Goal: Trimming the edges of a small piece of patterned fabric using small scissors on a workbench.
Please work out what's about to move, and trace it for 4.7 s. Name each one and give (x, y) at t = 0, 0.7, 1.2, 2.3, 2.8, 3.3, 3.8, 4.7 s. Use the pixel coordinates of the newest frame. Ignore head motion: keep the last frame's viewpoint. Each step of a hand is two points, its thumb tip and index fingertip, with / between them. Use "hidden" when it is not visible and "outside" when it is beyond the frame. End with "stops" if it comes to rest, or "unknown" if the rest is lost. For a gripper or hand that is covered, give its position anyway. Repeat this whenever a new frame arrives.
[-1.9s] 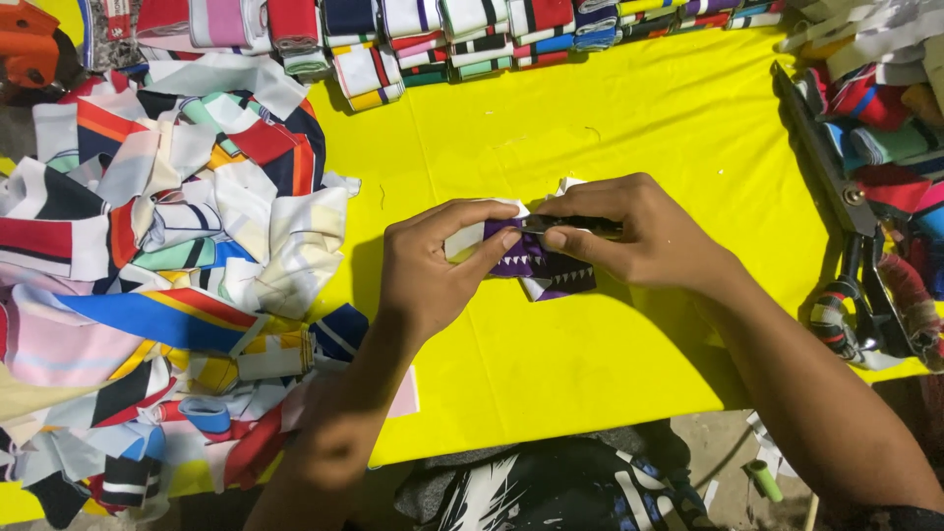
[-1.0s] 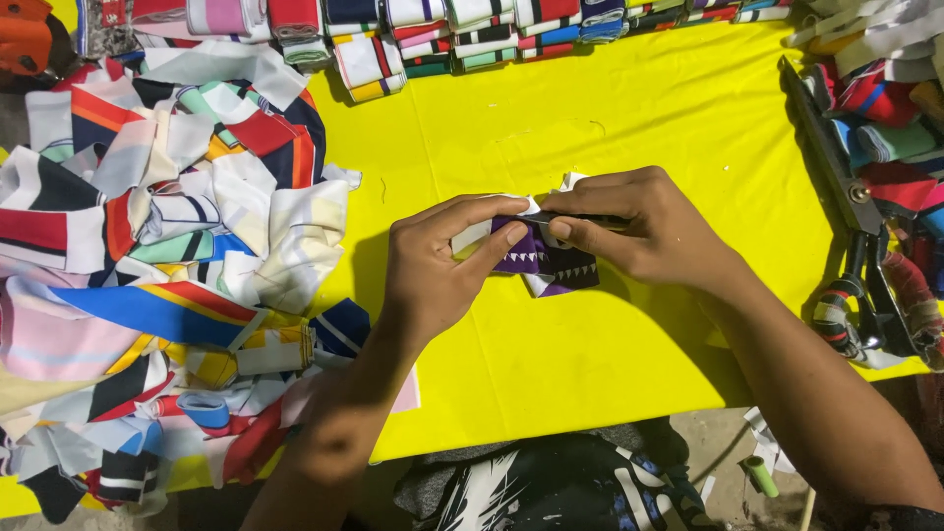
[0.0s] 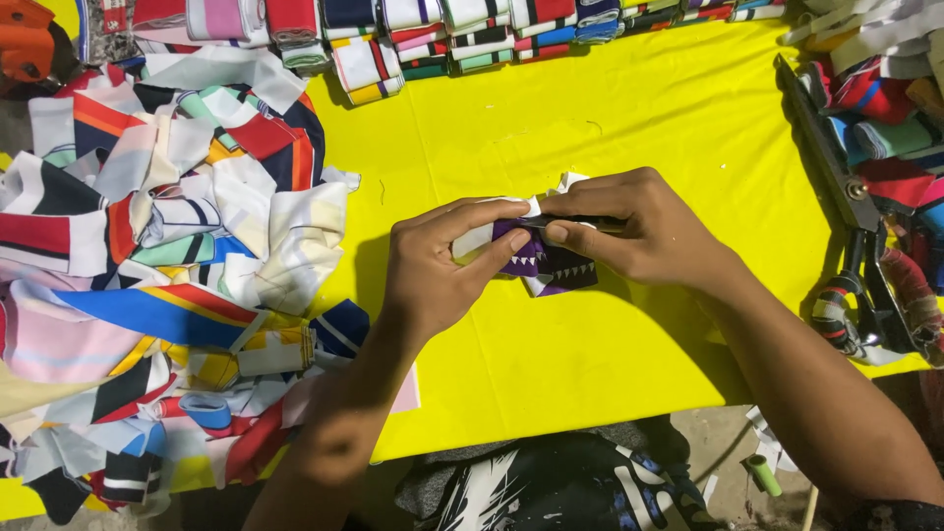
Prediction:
left hand: (518, 237)/(521, 206) (519, 236)/(526, 206) (519, 234)/(525, 201) (507, 235)/(523, 192) (519, 240)/(535, 196) stops

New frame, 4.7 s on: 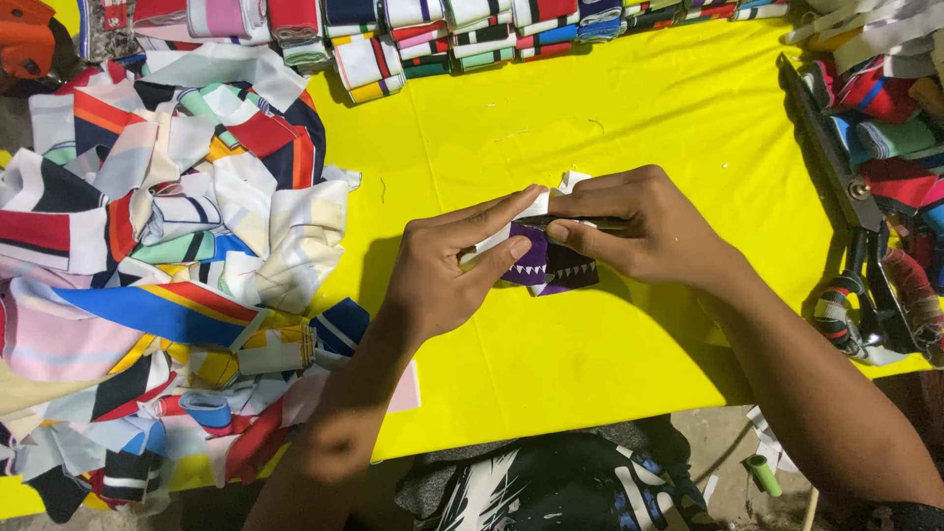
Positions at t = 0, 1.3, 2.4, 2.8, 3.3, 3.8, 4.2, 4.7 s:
purple patterned fabric strip with white edging: (534, 252) (536, 253) (537, 251) (535, 251) (527, 250) (534, 277) (533, 244) (523, 236)
small black thread snips: (571, 223) (571, 223) (575, 220) (572, 223) (581, 214) (565, 230) (588, 197) (584, 196)
left hand: (527, 243)/(541, 190) (528, 243)/(546, 192) (527, 243)/(545, 189) (527, 239)/(545, 188) (506, 226)/(522, 164) (527, 257)/(511, 142) (519, 227)/(511, 220) (496, 212)/(478, 167)
right hand: (554, 228)/(525, 215) (553, 229)/(524, 219) (556, 227)/(528, 214) (551, 230)/(523, 216) (573, 226)/(541, 210) (532, 246)/(518, 231) (566, 210)/(555, 194) (552, 212)/(536, 163)

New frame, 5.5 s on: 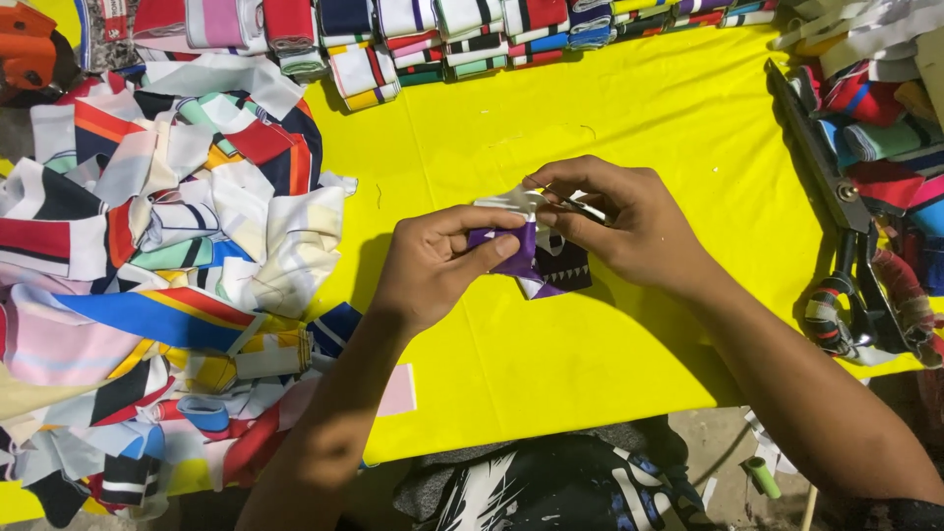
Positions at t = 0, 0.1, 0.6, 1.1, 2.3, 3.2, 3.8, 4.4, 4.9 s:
small black thread snips: (577, 205) (576, 206) (583, 204) (583, 226) (579, 222) (586, 222) (581, 224) stops
left hand: (508, 244)/(519, 217) (512, 246)/(520, 212) (503, 235)/(517, 213) (505, 234)/(517, 188) (521, 252)/(522, 236) (513, 238)/(514, 200) (521, 240)/(525, 205) stops
right hand: (548, 219)/(532, 178) (547, 218)/(531, 179) (561, 205)/(538, 202) (563, 235)/(541, 236) (570, 222)/(543, 226) (564, 231)/(545, 236) (557, 232)/(540, 244) stops

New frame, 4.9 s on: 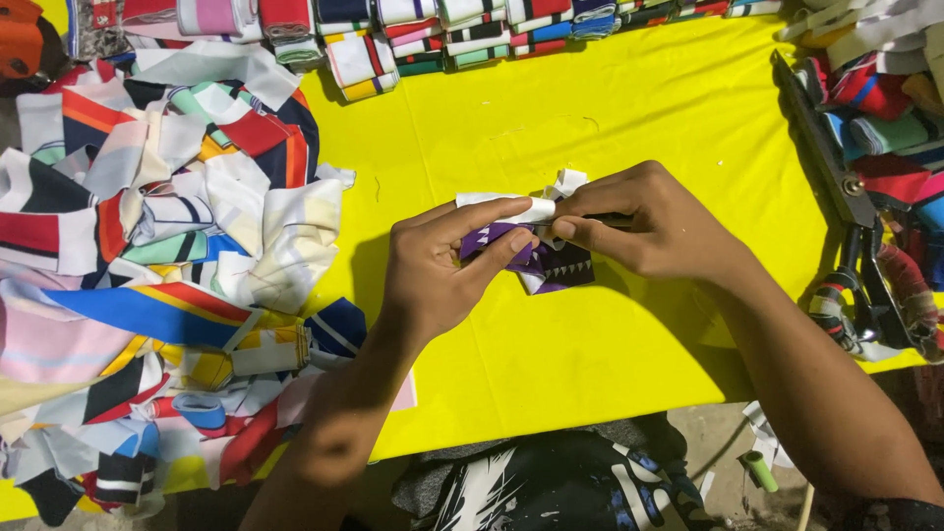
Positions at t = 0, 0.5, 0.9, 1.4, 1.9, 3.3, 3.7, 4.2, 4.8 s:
left hand: (524, 236)/(527, 198) (527, 238)/(533, 201) (522, 235)/(529, 197) (526, 235)/(533, 197) (530, 237)/(538, 197) (534, 237)/(542, 198) stops

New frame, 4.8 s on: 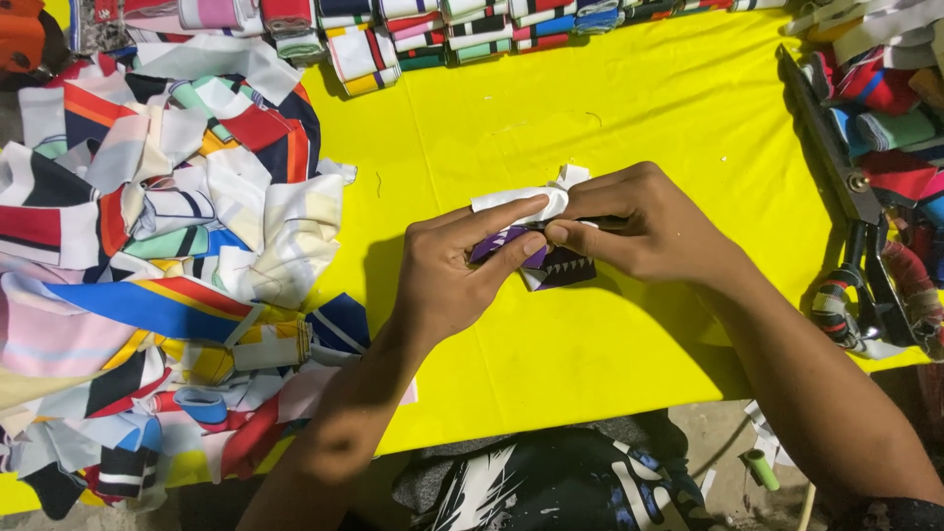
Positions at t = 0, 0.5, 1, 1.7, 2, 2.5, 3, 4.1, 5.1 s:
small black thread snips: (574, 223) (572, 224) (574, 224) (573, 224) (584, 216) (579, 210) (579, 188) (591, 204) (582, 206)
left hand: (539, 237)/(548, 193) (540, 240)/(549, 193) (531, 243)/(538, 194) (533, 247)/(539, 192) (531, 236)/(529, 160) (510, 223)/(509, 181) (479, 204)/(473, 183) (511, 226)/(505, 170) (511, 230)/(520, 187)
right hand: (545, 229)/(545, 249) (546, 233)/(534, 248) (546, 234)/(537, 249) (551, 231)/(528, 240) (556, 221)/(535, 234) (557, 211)/(531, 213) (562, 190)/(543, 192) (567, 207)/(541, 212) (563, 210)/(536, 209)

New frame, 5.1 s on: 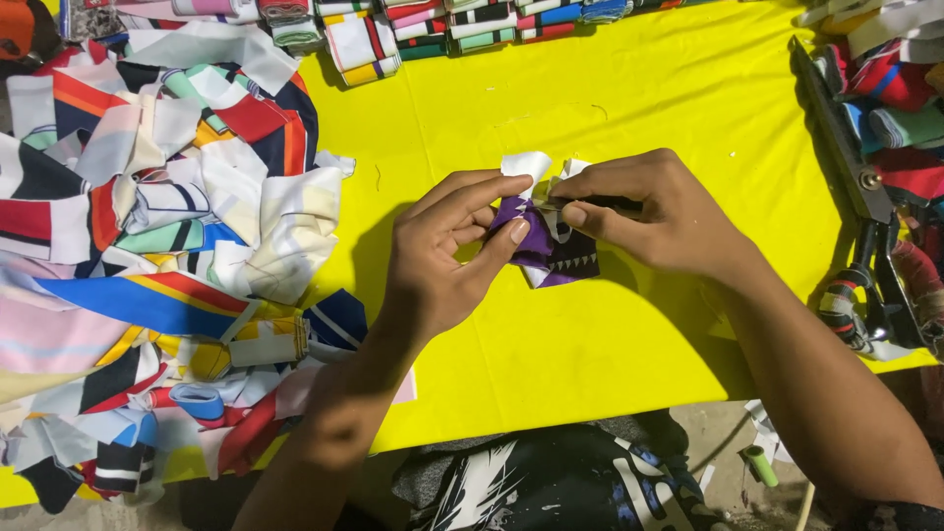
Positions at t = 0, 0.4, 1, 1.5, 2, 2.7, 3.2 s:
purple patterned fabric strip with white edging: (534, 233) (536, 234) (537, 236) (533, 233) (537, 234) (540, 237) (511, 226)
small black thread snips: (587, 202) (584, 204) (580, 207) (586, 202) (582, 206) (581, 210) (602, 143)
left hand: (514, 227)/(523, 183) (525, 228)/(532, 186) (531, 232)/(537, 185) (522, 227)/(527, 179) (530, 229)/(535, 183) (536, 237)/(536, 182) (474, 189)/(476, 150)
right hand: (567, 207)/(539, 205) (560, 202)/(536, 207) (560, 206)/(533, 207) (564, 202)/(538, 204) (559, 205)/(529, 206) (556, 210)/(529, 211) (612, 169)/(605, 128)

